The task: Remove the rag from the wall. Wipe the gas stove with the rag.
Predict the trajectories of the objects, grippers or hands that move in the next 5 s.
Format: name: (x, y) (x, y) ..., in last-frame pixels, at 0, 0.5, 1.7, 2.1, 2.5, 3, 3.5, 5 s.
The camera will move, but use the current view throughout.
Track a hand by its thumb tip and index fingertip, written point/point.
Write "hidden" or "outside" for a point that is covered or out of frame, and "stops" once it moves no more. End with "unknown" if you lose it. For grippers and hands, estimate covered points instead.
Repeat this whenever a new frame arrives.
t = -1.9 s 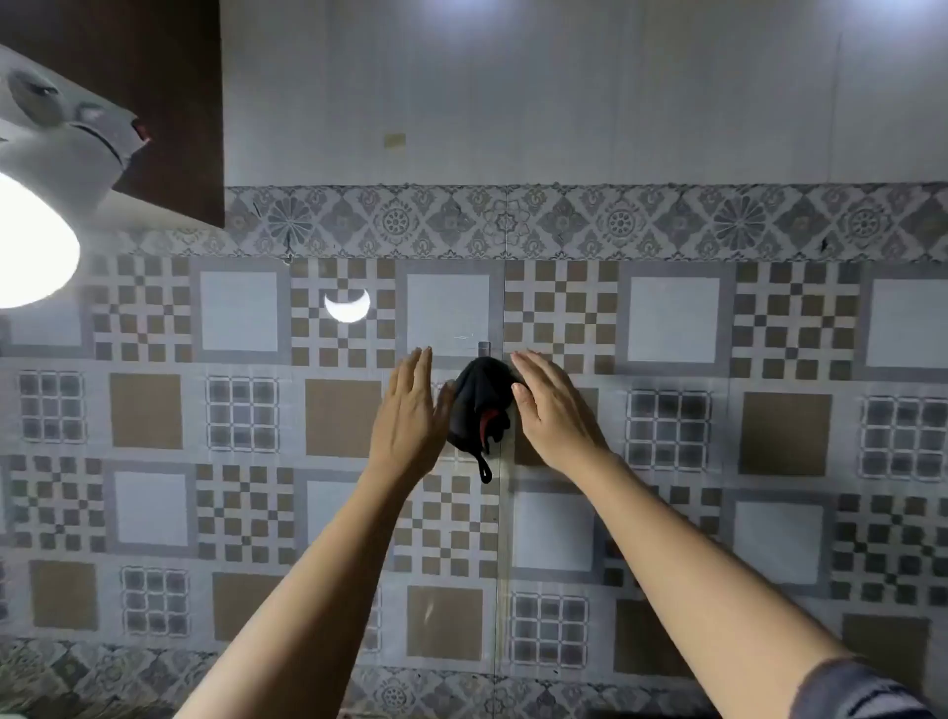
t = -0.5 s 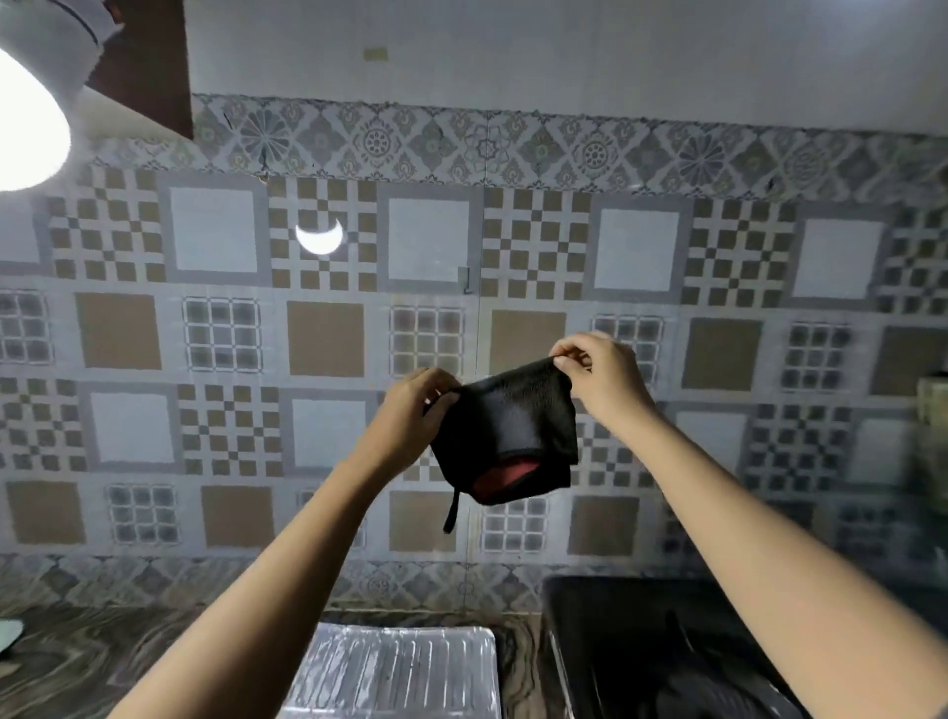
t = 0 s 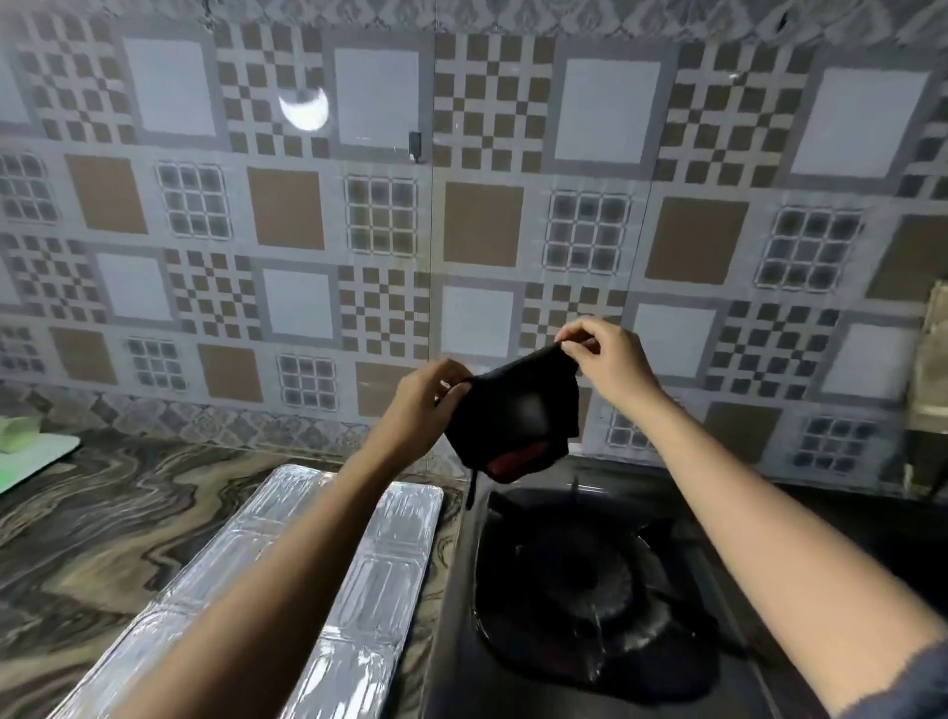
black rag with red patch: (515, 415) (534, 458) (488, 481) (489, 492) (488, 508) (498, 491) (517, 475) (682, 504)
left hand: (463, 377)/(469, 375) (503, 449)/(503, 449) (464, 571)/(468, 552) (464, 568)/(467, 551) (463, 571)/(468, 553) (475, 559)/(464, 541) (471, 529)/(464, 493) (576, 465)/(580, 453)
right hand: (564, 339)/(554, 341) (545, 382)/(536, 388) (462, 482)/(455, 445) (456, 487)/(436, 485) (455, 514)/(436, 514) (454, 481)/(441, 482) (480, 452)/(479, 434) (649, 467)/(643, 450)

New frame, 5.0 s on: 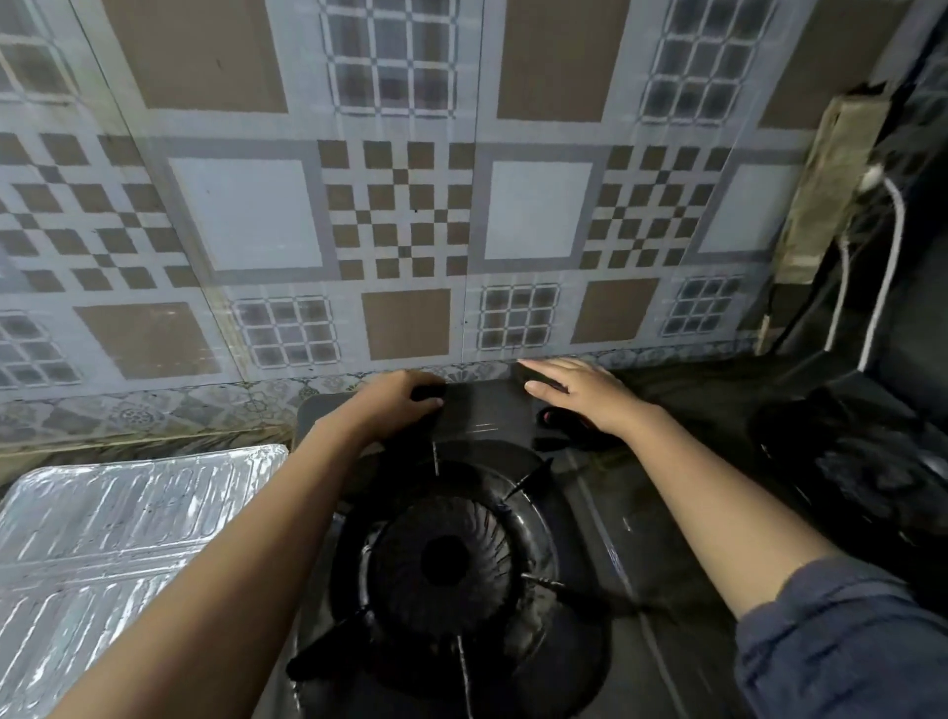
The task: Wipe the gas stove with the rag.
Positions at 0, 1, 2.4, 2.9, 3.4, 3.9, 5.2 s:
black rag with red patch: (563, 412) (674, 399) (744, 373) (746, 375) (713, 389) (681, 402) (704, 437)
left hand: (438, 399)/(444, 378) (571, 385)/(564, 372) (592, 378)/(580, 363) (595, 383)/(580, 361) (588, 393)/(576, 361) (562, 401)/(549, 368) (530, 414)/(526, 382)
right hand: (525, 384)/(517, 359) (652, 365)/(654, 347) (737, 351)/(776, 344) (732, 360)/(777, 350) (691, 372)/(728, 356) (638, 392)/(661, 366) (679, 430)/(678, 405)

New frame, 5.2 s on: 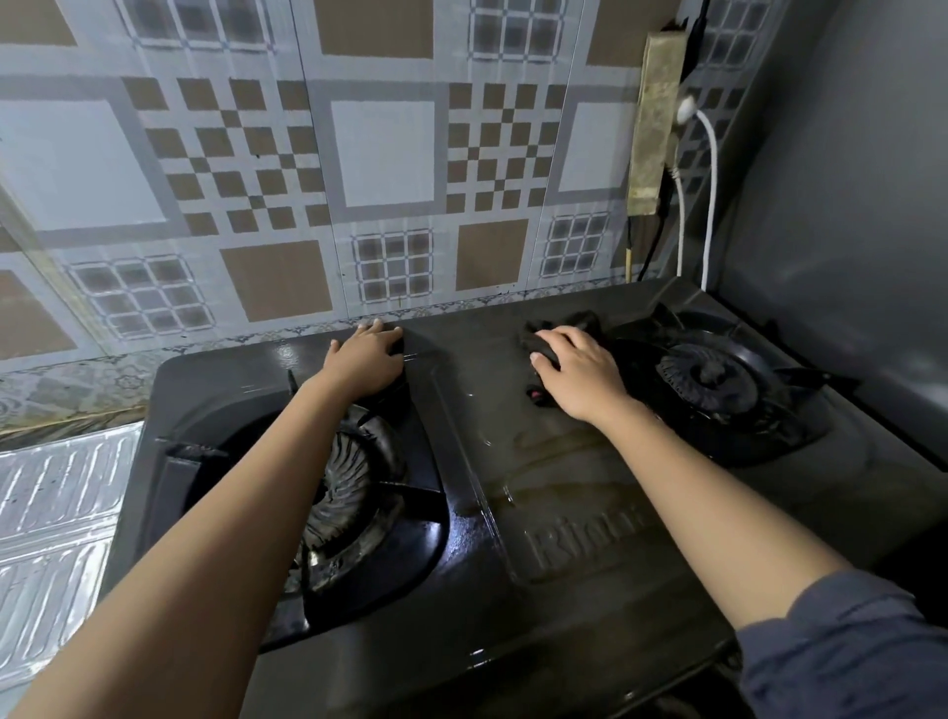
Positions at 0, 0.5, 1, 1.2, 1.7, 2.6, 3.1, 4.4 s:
black rag with red patch: (560, 356) (488, 389) (539, 401) (540, 369) (569, 380) (541, 425) (521, 488) (594, 426)
left hand: (401, 353)/(400, 325) (402, 357)/(402, 328) (423, 360)/(423, 336) (436, 356)/(433, 339) (504, 383)/(490, 356) (465, 410)/(469, 367) (466, 409)/(471, 367) (518, 457)/(496, 426)
right hand: (536, 351)/(540, 331) (459, 395)/(455, 362) (517, 411)/(502, 376) (520, 377)/(511, 346) (548, 371)/(549, 341) (497, 424)/(515, 387) (468, 504)/(470, 452) (584, 409)/(574, 379)

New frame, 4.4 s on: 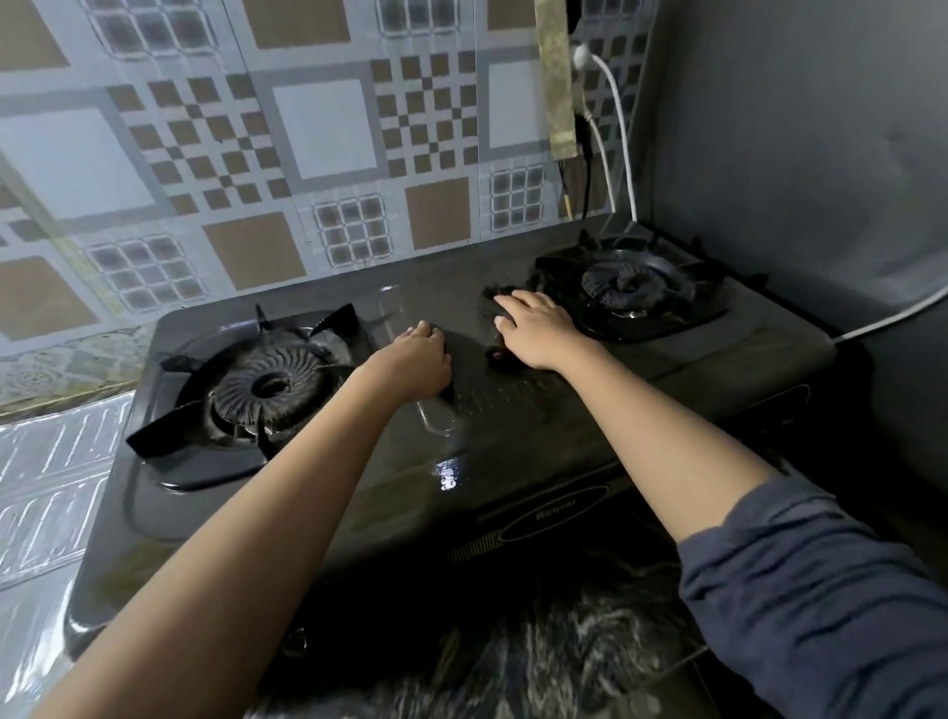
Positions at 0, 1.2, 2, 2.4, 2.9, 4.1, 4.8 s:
black rag with red patch: (515, 329) (553, 362) (718, 350) (766, 336) (715, 361) (465, 452) (373, 497)
left hand: (443, 352)/(430, 336) (424, 393)/(427, 358) (443, 391)/(434, 390) (448, 387)/(437, 382) (441, 405)/(419, 377) (374, 549)/(302, 439) (211, 601)/(47, 575)
right hand: (500, 312)/(498, 294) (531, 363)/(525, 331) (704, 353)/(691, 332) (753, 327)/(750, 314) (689, 361)/(696, 341) (421, 486)/(428, 415) (331, 548)/(321, 468)

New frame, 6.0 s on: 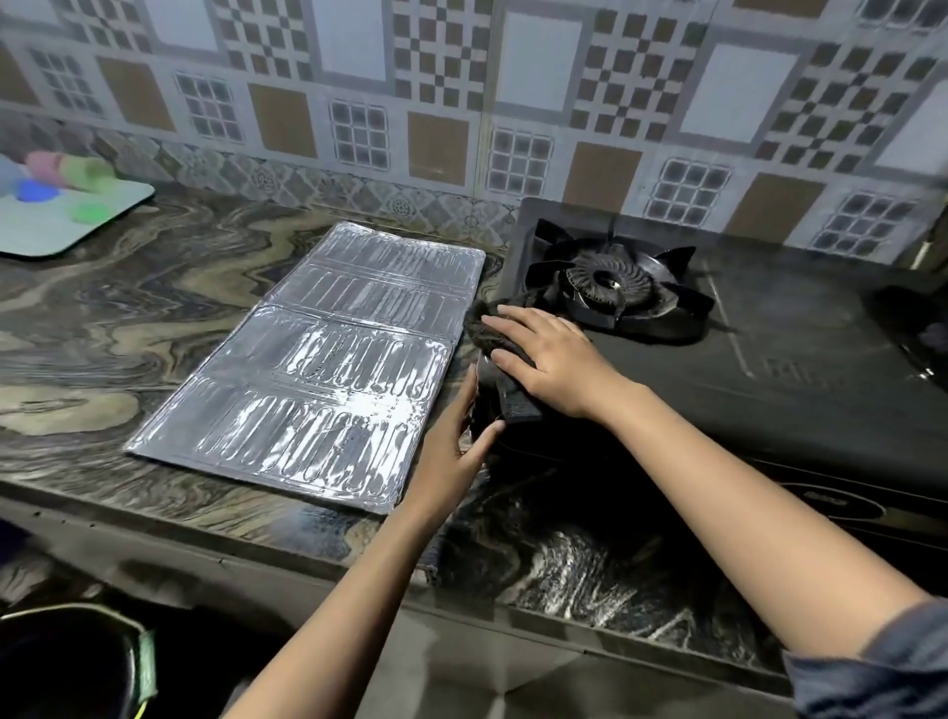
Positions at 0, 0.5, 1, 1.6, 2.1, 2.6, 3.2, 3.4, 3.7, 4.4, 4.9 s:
black rag with red patch: (507, 344) (483, 317) (507, 329) (551, 308) (522, 231) (513, 249) (514, 241) (511, 250) (497, 273) (497, 311) (591, 353)
left hand: (504, 419)/(479, 360) (501, 416)/(487, 364) (498, 386)/(482, 340) (507, 353)/(493, 321) (515, 343)/(490, 309) (517, 357)/(492, 316) (517, 361)/(492, 314) (517, 361)/(490, 314) (514, 372)/(486, 321) (504, 376)/(483, 331) (514, 360)/(499, 334)
right hand: (492, 351)/(483, 316) (472, 312)/(468, 291) (499, 315)/(485, 298) (565, 301)/(544, 265) (527, 220)/(509, 211) (516, 246)/(494, 243) (527, 240)/(505, 233) (517, 247)/(493, 240) (509, 262)/(472, 266) (492, 305)/(469, 284) (584, 359)/(573, 331)

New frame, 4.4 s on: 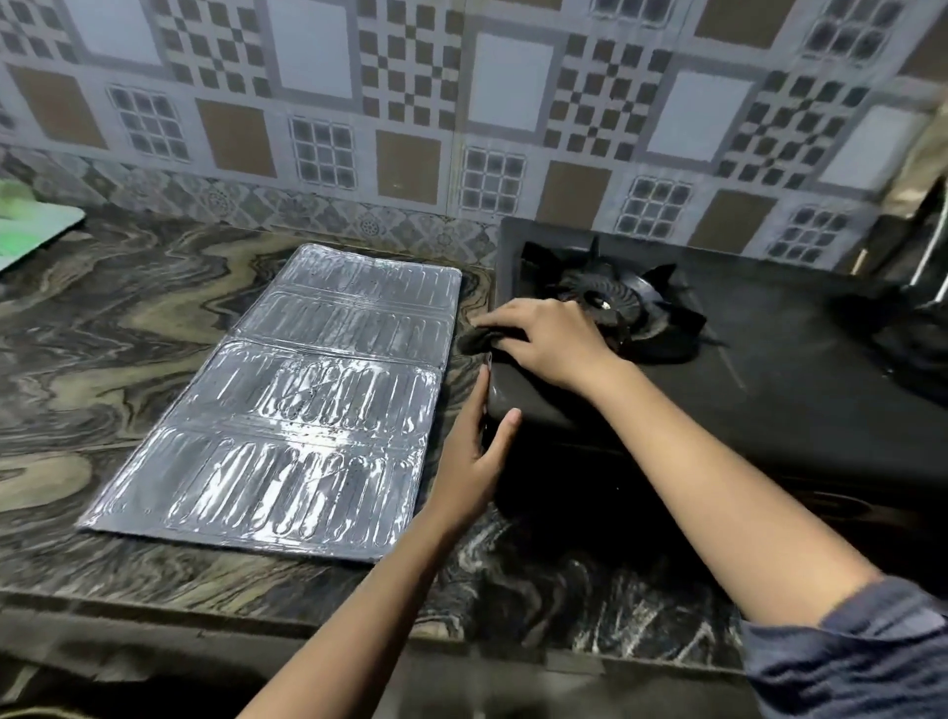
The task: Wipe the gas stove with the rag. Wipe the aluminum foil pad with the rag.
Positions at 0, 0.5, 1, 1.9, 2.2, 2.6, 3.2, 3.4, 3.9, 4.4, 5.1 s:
black rag with red patch: (501, 341) (601, 380) (826, 402) (649, 419) (570, 397) (434, 341) (411, 294) (417, 301) (417, 300) (413, 291) (398, 291)
left hand: (517, 411)/(488, 363) (527, 394)/(505, 366) (530, 388)/(493, 359) (500, 394)/(496, 355) (481, 390)/(487, 355) (341, 363)/(340, 335) (251, 314)/(243, 294) (256, 314)/(248, 294) stops
right hand: (495, 336)/(468, 315) (596, 387)/(580, 359) (812, 403)/(800, 382) (603, 428)/(616, 391) (528, 404)/(534, 371) (425, 353)/(408, 325) (414, 268)/(411, 263) (415, 275)/(421, 270) (408, 280)/(426, 272) (403, 270)/(419, 256) (388, 266)/(400, 258)

